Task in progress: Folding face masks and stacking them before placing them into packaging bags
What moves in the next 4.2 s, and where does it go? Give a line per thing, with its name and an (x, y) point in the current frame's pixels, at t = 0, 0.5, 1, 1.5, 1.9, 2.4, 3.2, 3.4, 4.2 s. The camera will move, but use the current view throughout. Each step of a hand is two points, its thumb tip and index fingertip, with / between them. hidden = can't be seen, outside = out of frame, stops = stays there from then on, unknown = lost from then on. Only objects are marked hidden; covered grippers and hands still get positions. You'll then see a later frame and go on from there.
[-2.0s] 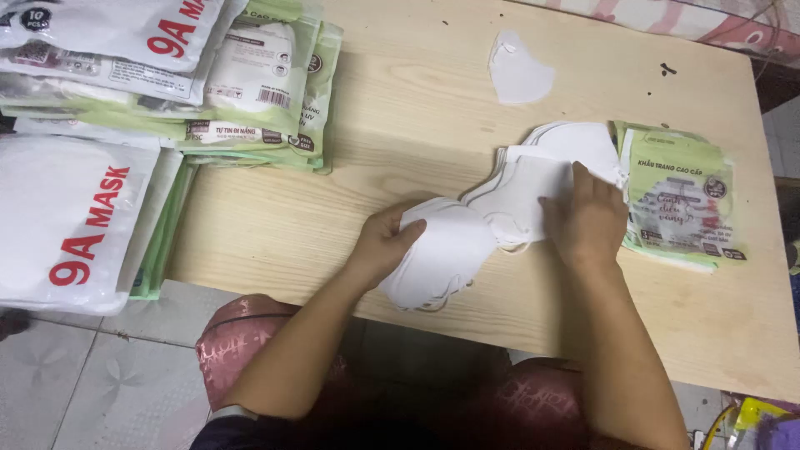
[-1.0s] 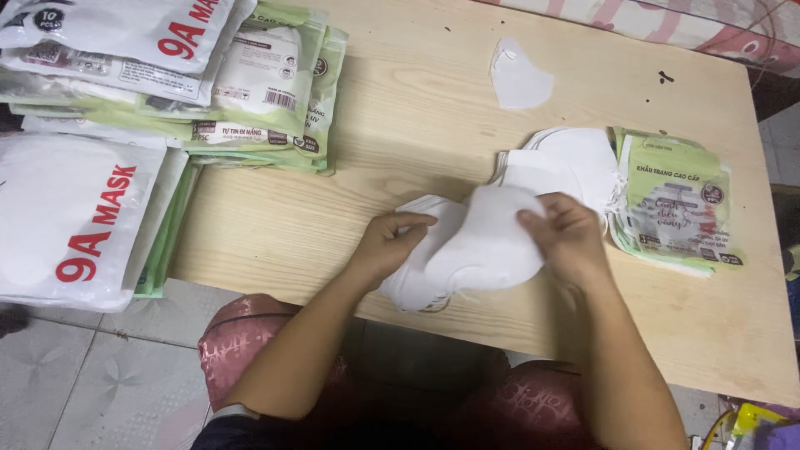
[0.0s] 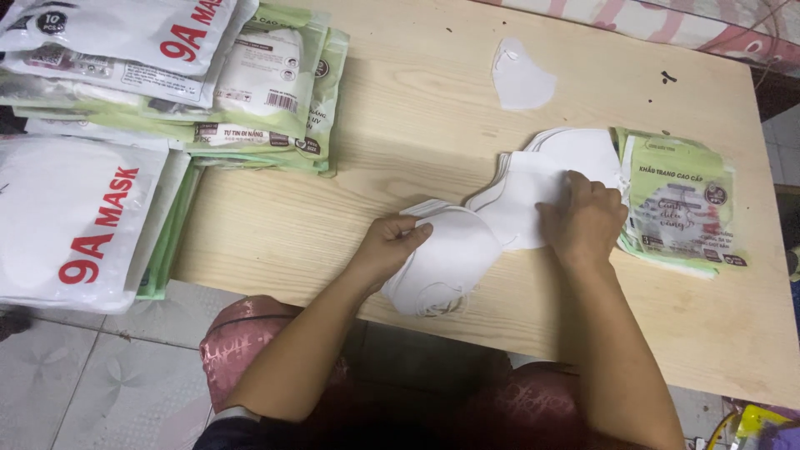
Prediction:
white face mask: (522, 200) (547, 192) (456, 259) (448, 260) (445, 260) (444, 259) hidden hidden hidden
white face mask: hidden hidden hidden (511, 192) (519, 194) (533, 191) (460, 255) (455, 255) (449, 261)
right hand: (545, 208)/(575, 180) (595, 185)/(600, 190) (479, 227)/(481, 225) (535, 192)/(539, 185) (549, 199)/(568, 166) (586, 181)/(590, 169) (490, 220)/(484, 223) (484, 223)/(478, 223) (561, 199)/(597, 170)

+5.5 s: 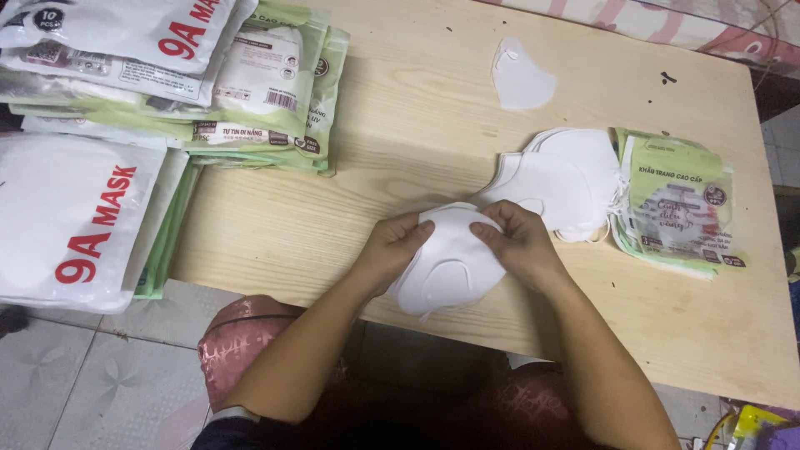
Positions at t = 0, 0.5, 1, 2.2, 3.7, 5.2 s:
white face mask: (531, 190) (531, 190) (567, 176) (451, 258) hidden hidden
white face mask: hidden hidden hidden (522, 194) (455, 257) (440, 250)
left hand: (431, 220)/(444, 220) (428, 219)/(439, 217) (427, 216)/(438, 218) (427, 218)/(438, 216) (433, 224)/(440, 221) (418, 216)/(425, 213)
right hand: (475, 225)/(477, 222) (555, 201)/(596, 164) (603, 182)/(614, 179) (553, 202)/(582, 172) (485, 229)/(486, 227) (560, 186)/(566, 178)

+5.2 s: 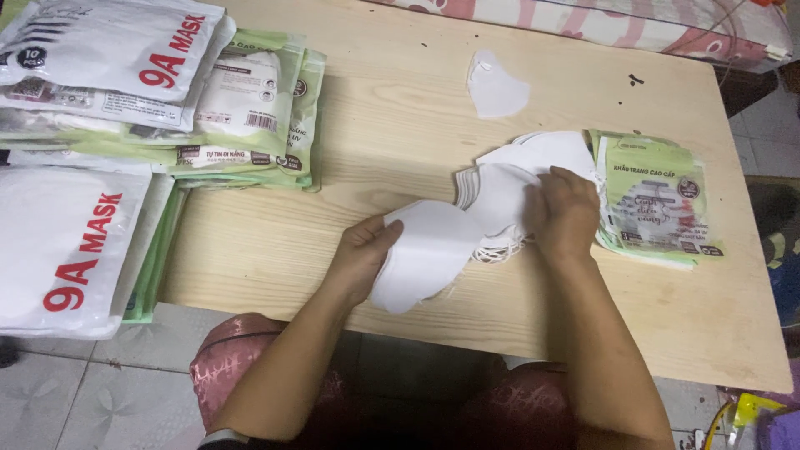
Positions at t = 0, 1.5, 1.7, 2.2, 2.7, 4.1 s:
white face mask: (505, 200) (427, 260) (425, 259) (425, 257) hidden hidden
white face mask: hidden (497, 202) (500, 203) (524, 175) (435, 256) (425, 256)
right hand: (536, 186)/(541, 178) (524, 208)/(545, 176) (538, 199)/(542, 187) (580, 182)/(576, 179) (470, 232)/(470, 236) (562, 179)/(570, 179)

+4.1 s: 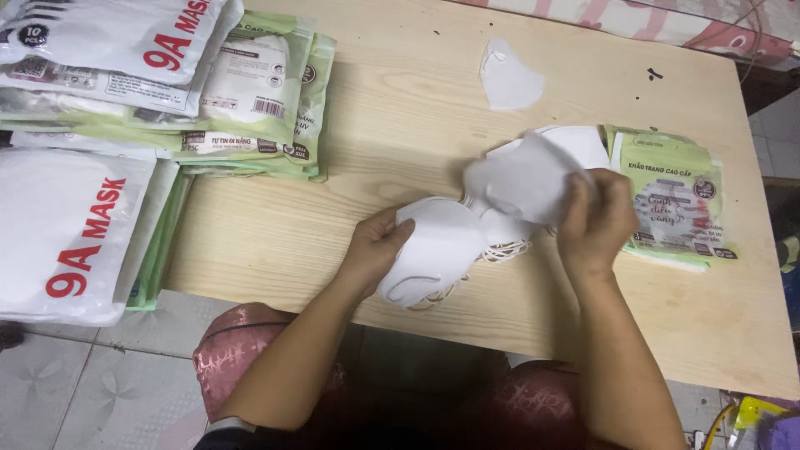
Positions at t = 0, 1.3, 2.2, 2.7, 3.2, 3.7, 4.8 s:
stack of white face masks: (431, 252) (434, 254) (421, 255) (434, 252) (418, 235) (416, 239) (433, 253)
white face mask: (525, 181) (438, 254) hidden hidden hidden hidden hidden
white face mask: hidden (505, 200) (494, 216) (439, 252) (417, 234) hidden hidden
left hand: (414, 218)/(418, 207) (423, 221)/(426, 211) (418, 220)/(419, 212) (424, 219)/(426, 210) (393, 206)/(395, 197) (382, 189)/(400, 196) (425, 233)/(430, 223)
right hand: (580, 178)/(589, 178) (532, 204)/(547, 180) (542, 194)/(541, 189) (473, 227)/(474, 227) (466, 242)/(460, 198) (439, 255)/(438, 226) (464, 253)/(451, 218)

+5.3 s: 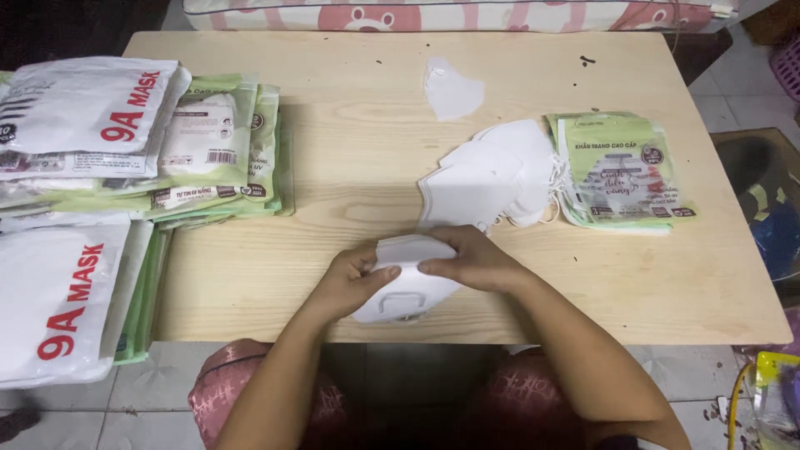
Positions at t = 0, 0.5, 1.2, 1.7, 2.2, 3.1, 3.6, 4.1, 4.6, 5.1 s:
stack of white face masks: (405, 278) (394, 265) (384, 279) stops
left hand: (396, 272)/(400, 258) (352, 225)/(354, 209) (370, 228)/(399, 237) (360, 233)/(392, 240) (362, 229)/(402, 234) (363, 226)/(404, 230) stops
right hand: (422, 264)/(411, 238) (394, 267)/(399, 244) (407, 271)/(398, 248) (407, 270)/(400, 246) (404, 271)/(395, 261) (405, 273)/(397, 251) (394, 287)/(390, 259) (406, 269)/(395, 229) (398, 280)/(388, 252) (397, 279)/(391, 255)

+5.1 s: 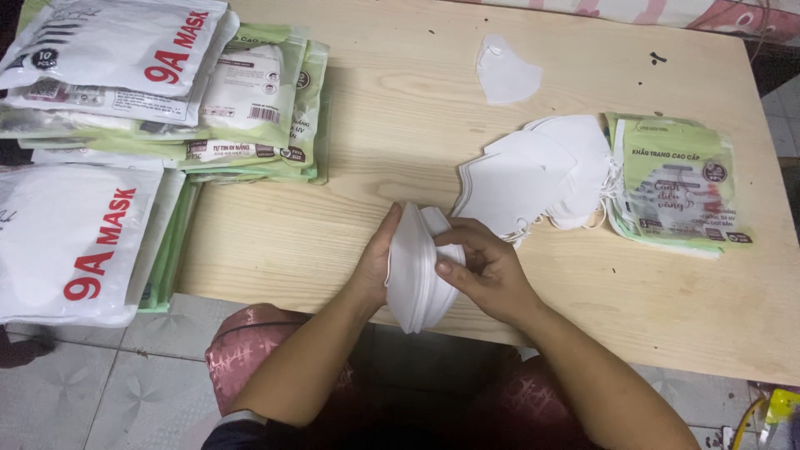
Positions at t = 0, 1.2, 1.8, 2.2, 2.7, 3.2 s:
stack of white face masks: (420, 266) (422, 269) (423, 267) (423, 266) (428, 262) (435, 216)
left hand: (403, 201)/(439, 214) (404, 203)/(439, 214) (400, 205)/(435, 213) (400, 205)/(430, 214) (411, 206)/(413, 213) (442, 244)/(438, 218)
right hand: (435, 268)/(431, 241) (444, 261)/(436, 236) (449, 252)/(437, 232) (440, 263)/(438, 231) (444, 248)/(447, 214) (475, 238)/(485, 195)

